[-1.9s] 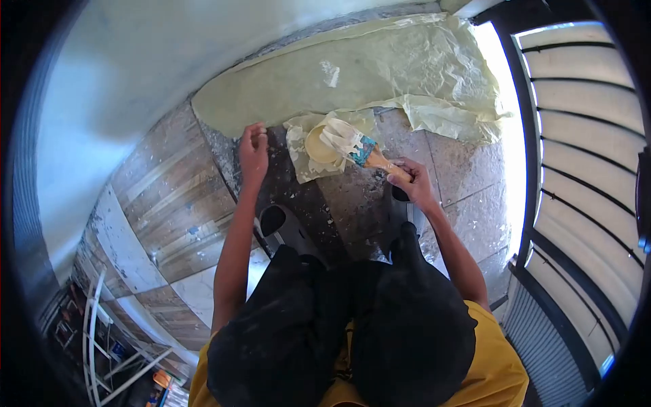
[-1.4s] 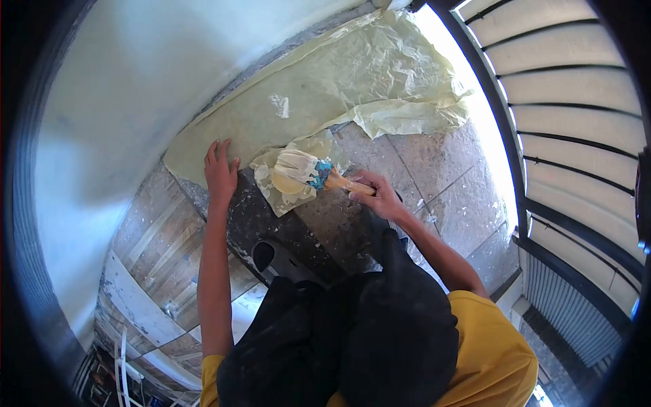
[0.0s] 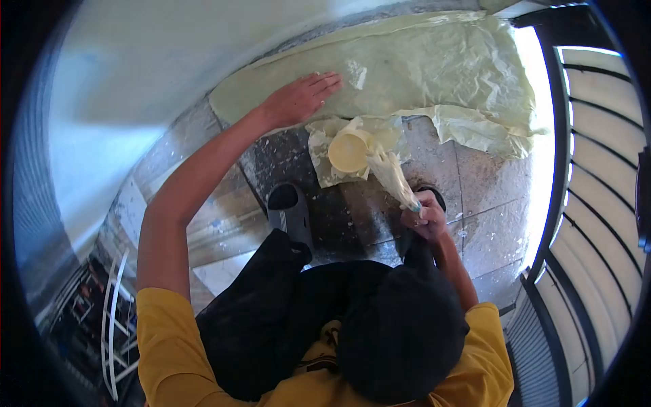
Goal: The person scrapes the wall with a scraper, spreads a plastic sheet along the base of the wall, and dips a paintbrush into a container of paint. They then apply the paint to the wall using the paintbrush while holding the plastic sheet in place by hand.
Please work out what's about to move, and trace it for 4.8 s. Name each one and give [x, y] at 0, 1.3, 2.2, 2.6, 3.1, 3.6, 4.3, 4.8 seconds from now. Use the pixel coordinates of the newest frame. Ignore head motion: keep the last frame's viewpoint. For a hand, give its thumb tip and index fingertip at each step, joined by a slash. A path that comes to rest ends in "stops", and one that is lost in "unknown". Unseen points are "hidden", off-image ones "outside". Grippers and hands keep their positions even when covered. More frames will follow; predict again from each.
paintbrush with wooden handle and teal ferrule: [403, 191] [418, 34] [461, 25] [458, 19] [455, 19] [462, 18] [427, 18] [403, 20]
left hand: [321, 103]/[341, 83] [270, 125]/[265, 97] [278, 126]/[273, 97] [279, 126]/[274, 95] unknown
right hand: [423, 213]/[402, 210] [413, 56]/[408, 58] [455, 36]/[448, 39] [451, 30]/[444, 34] [448, 30]/[442, 34] [454, 29]/[451, 31] [420, 32]/[417, 36] [398, 36]/[395, 40]

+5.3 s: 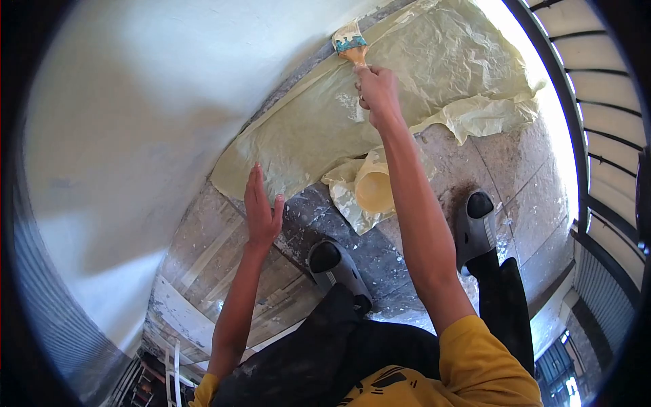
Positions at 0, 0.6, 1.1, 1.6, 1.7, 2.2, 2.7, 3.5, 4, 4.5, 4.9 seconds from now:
paintbrush with wooden handle and teal ferrule: [352, 48] [309, 81] [280, 108] [256, 151] [266, 156] [320, 150] [351, 104] [372, 66] [345, 65] [349, 65] [367, 44]
left hand: [279, 195]/[259, 168] [283, 197]/[260, 170] [282, 199]/[259, 173] [283, 204]/[260, 178] [286, 206]/[262, 181] [288, 208]/[263, 184] [293, 204]/[268, 181] [292, 211]/[267, 191] [302, 211]/[278, 189] [298, 208]/[274, 187] [297, 210]/[272, 189]
right hand: [355, 68]/[353, 71] [318, 102]/[318, 106] [293, 127]/[294, 133] [277, 173]/[282, 168] [297, 186]/[301, 176] [354, 175]/[356, 158] [384, 136]/[392, 120] [393, 102]/[399, 94] [366, 96]/[375, 93] [368, 83]/[377, 81] [389, 84]/[392, 82]

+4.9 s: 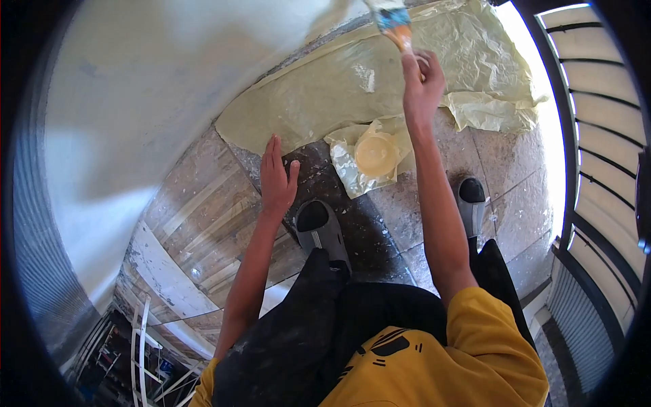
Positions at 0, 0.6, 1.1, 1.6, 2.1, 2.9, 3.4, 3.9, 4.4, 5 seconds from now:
paintbrush with wooden handle and teal ferrule: [394, 21] [378, 34] outside [377, 16] outside [348, 2] [430, 25] [394, 17] [407, 27] [370, 16]
left hand: [297, 161]/[277, 138] [299, 159]/[278, 134] [291, 163]/[271, 140] [297, 162]/[275, 140] [298, 161]/[273, 139] [287, 155]/[263, 132] [295, 130]/[281, 104] [297, 133]/[287, 108] stops
right hand: [406, 57]/[408, 58] [390, 47]/[382, 55] [426, 26]/[408, 31] [395, 29]/[387, 40] [499, 6]/[472, 16] [374, 19]/[366, 31] [459, 52]/[443, 61] [409, 24]/[407, 34] [428, 43]/[419, 52] [387, 26]/[387, 36]

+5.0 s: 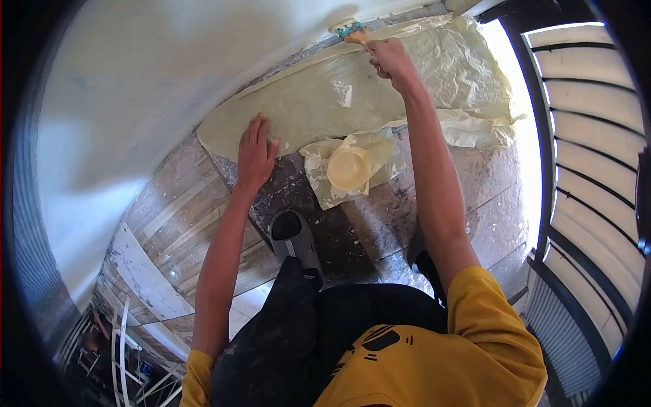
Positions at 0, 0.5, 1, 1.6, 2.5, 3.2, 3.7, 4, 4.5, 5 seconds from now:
paintbrush with wooden handle and teal ferrule: [352, 33] [432, 29] [406, 22] [453, 17] [391, 42] outside [311, 39] outside [315, 64] [305, 16]
left hand: [276, 142]/[266, 120] [275, 141]/[266, 119] [278, 155]/[262, 132] [277, 187]/[257, 168] [282, 225]/[260, 210] [292, 219]/[270, 200] [299, 217]/[283, 196] [301, 220]/[287, 198] unknown
right hand: [367, 44]/[366, 54] [455, 52]/[443, 58] [417, 30]/[417, 41] [472, 38]/[467, 46] [416, 55]/[416, 65] [408, 38]/[390, 50] [329, 50]/[330, 62] [330, 13]/[312, 32] [334, 77]/[333, 87] [347, 77]/[334, 78]

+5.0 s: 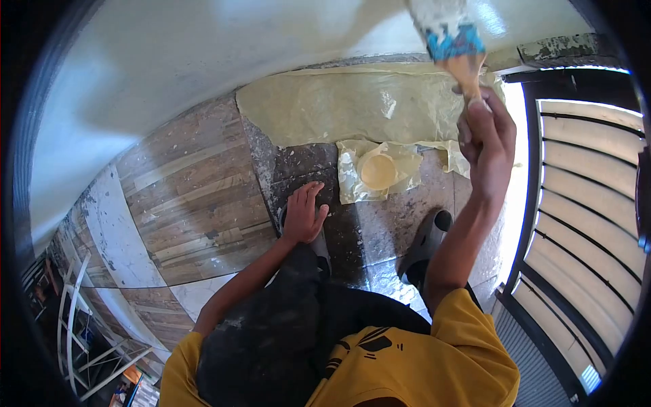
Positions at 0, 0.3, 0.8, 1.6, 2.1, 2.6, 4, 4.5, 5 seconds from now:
paintbrush with wooden handle and teal ferrule: [456, 47] [388, 83] [366, 53] [357, 55] [416, 32] [333, 52] [402, 192] [388, 182] [399, 195]
left hand: [326, 207]/[320, 184] [325, 208]/[319, 184] [323, 207]/[316, 184] [323, 206]/[317, 184] [323, 205]/[317, 183] [321, 206]/[314, 184] [332, 221]/[318, 194] [257, 264]/[248, 236] [220, 189]/[221, 156]
right hand: [469, 98]/[451, 93] [410, 106]/[412, 110] [378, 69]/[384, 79] [370, 73]/[377, 79] [442, 92]/[439, 86] [349, 70]/[357, 78] [422, 212]/[425, 200] [405, 201]/[408, 192] [417, 219]/[411, 217]

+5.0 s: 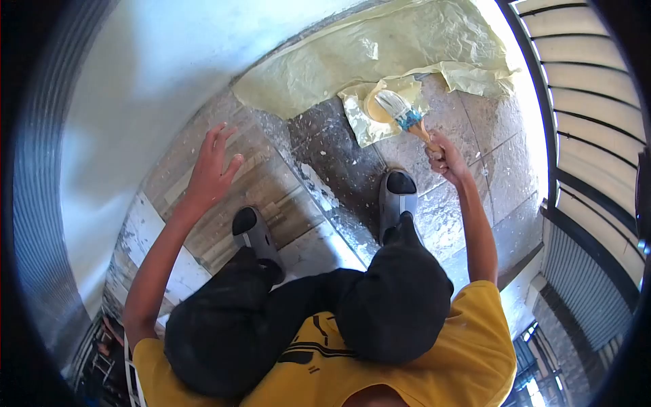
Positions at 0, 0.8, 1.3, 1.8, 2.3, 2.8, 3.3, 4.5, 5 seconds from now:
paintbrush with wooden handle and teal ferrule: [409, 120] [319, 57] [315, 55] [300, 52] [274, 63] [299, 65] [285, 26] [323, 41] outside
left hand: [240, 157]/[233, 130] [276, 113]/[278, 90] [238, 200]/[240, 180] unknown
right hand: [434, 137]/[428, 138] [330, 83]/[321, 86] [318, 74]/[313, 79] [304, 67]/[301, 73] [282, 80]/[281, 85] [305, 85]/[301, 92] [299, 48]/[301, 58] [342, 58]/[334, 67] [329, 13]/outside

